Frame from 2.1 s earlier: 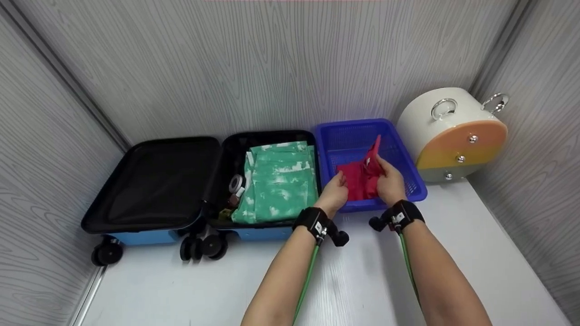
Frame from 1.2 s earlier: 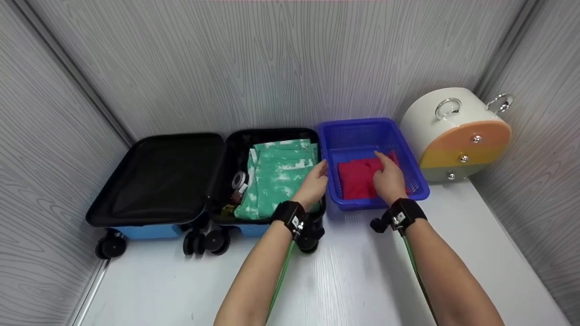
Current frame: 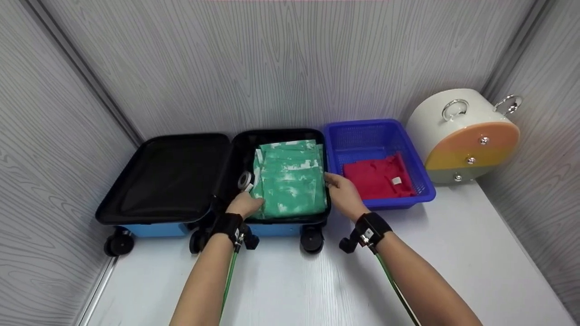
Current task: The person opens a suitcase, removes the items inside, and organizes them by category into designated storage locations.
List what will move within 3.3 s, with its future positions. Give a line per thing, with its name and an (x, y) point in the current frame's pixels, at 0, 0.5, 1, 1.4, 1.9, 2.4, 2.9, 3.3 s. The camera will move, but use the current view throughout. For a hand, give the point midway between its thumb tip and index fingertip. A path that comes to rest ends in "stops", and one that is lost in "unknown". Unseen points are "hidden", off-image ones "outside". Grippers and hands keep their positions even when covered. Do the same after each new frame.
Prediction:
left hand: (257, 197) (258, 193) (258, 185) (252, 173) (251, 177) (251, 188) (252, 186) (247, 176)
right hand: (323, 174) (321, 175) (320, 175) (319, 175) (313, 176) (306, 180) (307, 180) (306, 173)

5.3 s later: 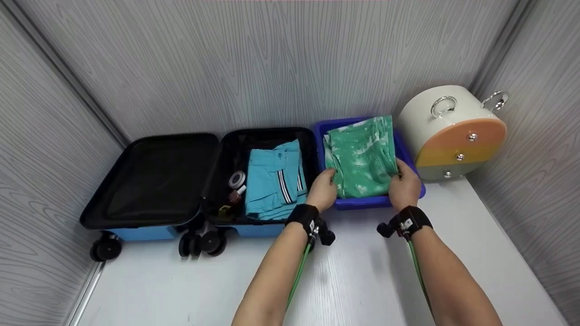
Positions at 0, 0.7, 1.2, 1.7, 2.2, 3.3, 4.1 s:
left hand: (329, 170) (332, 180) (310, 169) (268, 165) (247, 182) (251, 190) (248, 180)
right hand: (392, 161) (392, 167) (366, 163) (333, 154) (295, 168) (290, 188) (293, 173)

